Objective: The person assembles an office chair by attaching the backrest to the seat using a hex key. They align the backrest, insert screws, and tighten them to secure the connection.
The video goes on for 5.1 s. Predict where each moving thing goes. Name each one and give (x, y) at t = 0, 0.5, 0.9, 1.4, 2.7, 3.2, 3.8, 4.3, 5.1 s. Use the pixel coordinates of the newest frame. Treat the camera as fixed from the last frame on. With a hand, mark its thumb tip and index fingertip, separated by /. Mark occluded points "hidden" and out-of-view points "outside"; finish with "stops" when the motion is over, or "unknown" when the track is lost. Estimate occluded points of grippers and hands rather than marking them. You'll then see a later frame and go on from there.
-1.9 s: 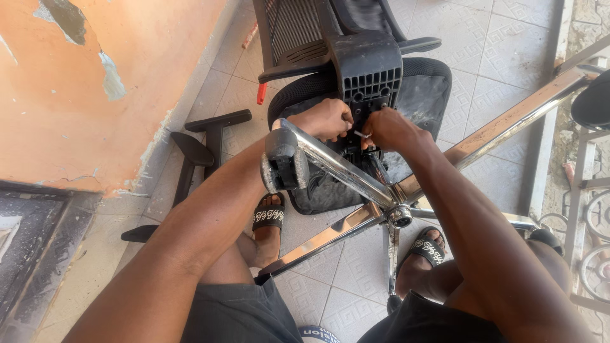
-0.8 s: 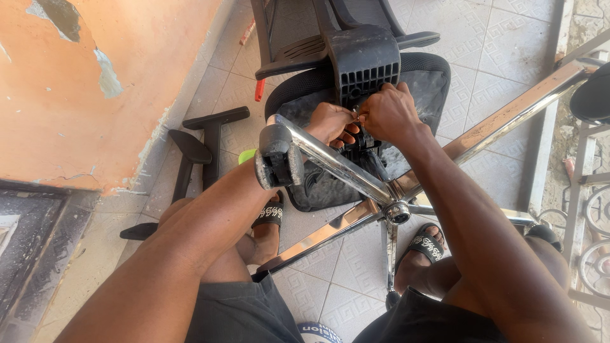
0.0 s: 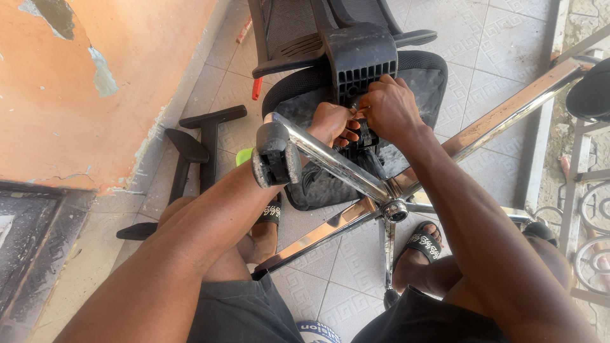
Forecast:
silver hex key: (357, 112) (354, 113) (356, 112) (353, 108) (361, 119) (390, 125) (373, 122) stops
left hand: (355, 112)/(357, 120) (352, 112)/(358, 118) (357, 112)/(358, 119) (348, 107)/(353, 117) (351, 111)/(356, 123) (390, 119)/(390, 128) (343, 116)/(347, 124) (357, 112)/(361, 122) (355, 113)/(358, 119)
right hand: (369, 107)/(361, 108) (360, 108)/(358, 110) (359, 111)/(360, 110) (356, 111)/(358, 107) (375, 117)/(364, 114) (399, 119)/(393, 116) (380, 117)/(378, 115) (309, 206)/(298, 194) (343, 62)/(332, 30)

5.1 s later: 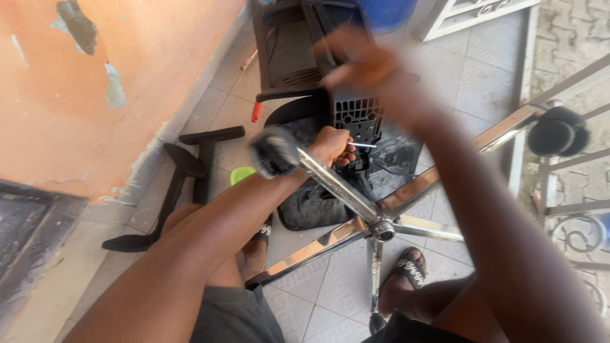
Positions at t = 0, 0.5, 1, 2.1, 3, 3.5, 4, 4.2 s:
silver hex key: (362, 145) (361, 141) (356, 144) (356, 137) (353, 141) stops
left hand: (347, 135)/(349, 141) (347, 130)/(352, 138) (347, 136)/(352, 143) (346, 135)/(349, 144) (351, 133)/(350, 144) (355, 136)/(349, 147) (332, 141)/(334, 150) (332, 142)/(331, 150)
right hand: (340, 88)/(332, 62) (362, 150)/(361, 139) (364, 139)/(360, 139) (361, 134)/(360, 133) (365, 140)/(363, 138) (357, 153)/(363, 149) (351, 144)/(354, 153) (350, 140)/(351, 151)

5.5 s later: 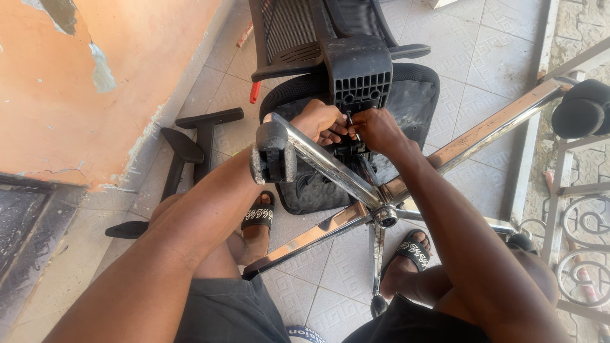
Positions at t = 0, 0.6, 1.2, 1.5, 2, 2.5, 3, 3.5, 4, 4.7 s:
silver hex key: (355, 131) (351, 127) (354, 119) (351, 119) (351, 119) (352, 114) (359, 99) (354, 106) (354, 107) (346, 105)
left hand: (343, 119)/(343, 126) (346, 121)/(345, 128) (350, 117)/(350, 126) (349, 118)/(350, 126) (349, 117)/(352, 125) (346, 116)/(351, 123) (354, 115)/(354, 122) (350, 117)/(355, 125) (352, 119)/(354, 124) (355, 124)/(354, 127)
right hand: (352, 129)/(355, 130) (356, 130)/(355, 132) (362, 117)/(356, 115) (361, 115)/(355, 113) (357, 116)/(353, 115) (363, 110)/(364, 110) (354, 112)/(364, 95) (353, 102)/(356, 110) (353, 103)/(355, 110) (347, 102)/(350, 110)

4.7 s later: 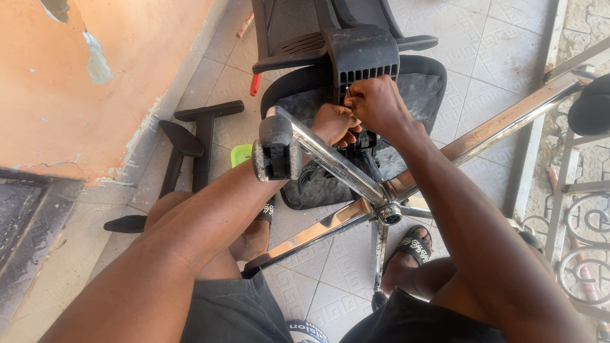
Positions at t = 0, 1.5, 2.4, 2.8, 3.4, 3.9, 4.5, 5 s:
silver hex key: (349, 99) hidden (371, 102) (352, 117) hidden hidden hidden hidden
left hand: (358, 118)/(357, 122) (359, 106)/(340, 86) (359, 117)/(337, 86) (351, 112)/(340, 85) (347, 103)/(342, 85) stops
right hand: (350, 96)/(354, 104) (345, 85)/(357, 113) (376, 89)/(378, 92) (361, 117)/(363, 111) (354, 111)/(357, 113) (351, 107)/(357, 114) (349, 118)/(362, 115) (353, 107)/(359, 117)

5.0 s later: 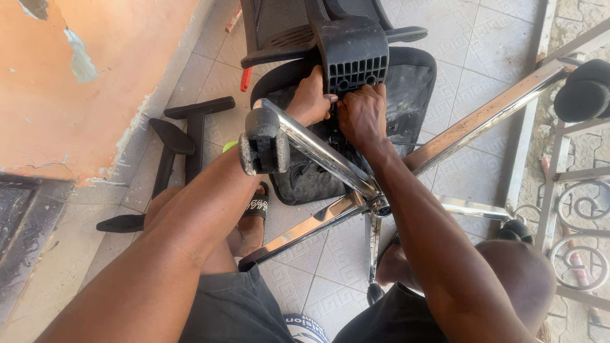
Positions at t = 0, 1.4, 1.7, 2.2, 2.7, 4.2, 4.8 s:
silver hex key: hidden (347, 112) (375, 107) (360, 115) (355, 111) (339, 94) (338, 107)
left hand: (332, 96)/(327, 78) (331, 94)/(326, 73) (338, 96)/(318, 86) (334, 112)/(313, 119) (349, 115)/(343, 124) (352, 107)/(350, 114) (350, 115)/(344, 122)
right hand: (340, 101)/(346, 110) (351, 113)/(354, 116) (388, 114)/(377, 113) (370, 116)/(362, 114) (361, 118)/(359, 108) (362, 96)/(355, 96) (359, 110)/(356, 117)

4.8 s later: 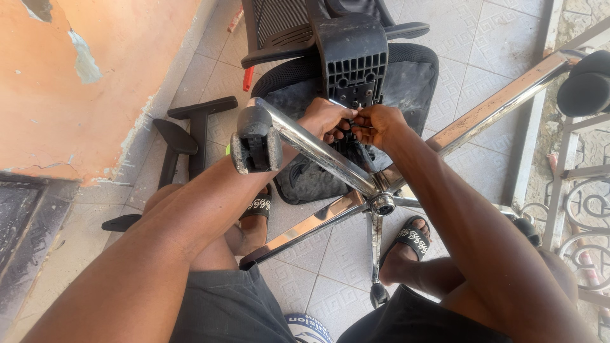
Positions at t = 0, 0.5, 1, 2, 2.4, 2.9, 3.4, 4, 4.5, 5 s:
silver hex key: (340, 106) (345, 116) (349, 117) (354, 101) (376, 101) (358, 112) hidden hidden hidden (356, 111)
left hand: (352, 113)/(347, 121) (336, 116)/(332, 124) (334, 123)/(334, 135) (356, 94)/(346, 100) (362, 99)/(336, 102) (353, 110)/(353, 121) (347, 112)/(349, 116) (343, 113)/(348, 115) (344, 114)/(350, 113) (346, 118)/(350, 117)
right hand: (362, 108)/(358, 115) (354, 110)/(360, 117) (360, 105)/(361, 115) (363, 105)/(364, 110) (372, 93)/(374, 99) (367, 109)/(381, 93) (347, 124)/(368, 105) (355, 127)/(362, 101) (344, 131)/(361, 113) (349, 127)/(361, 121)

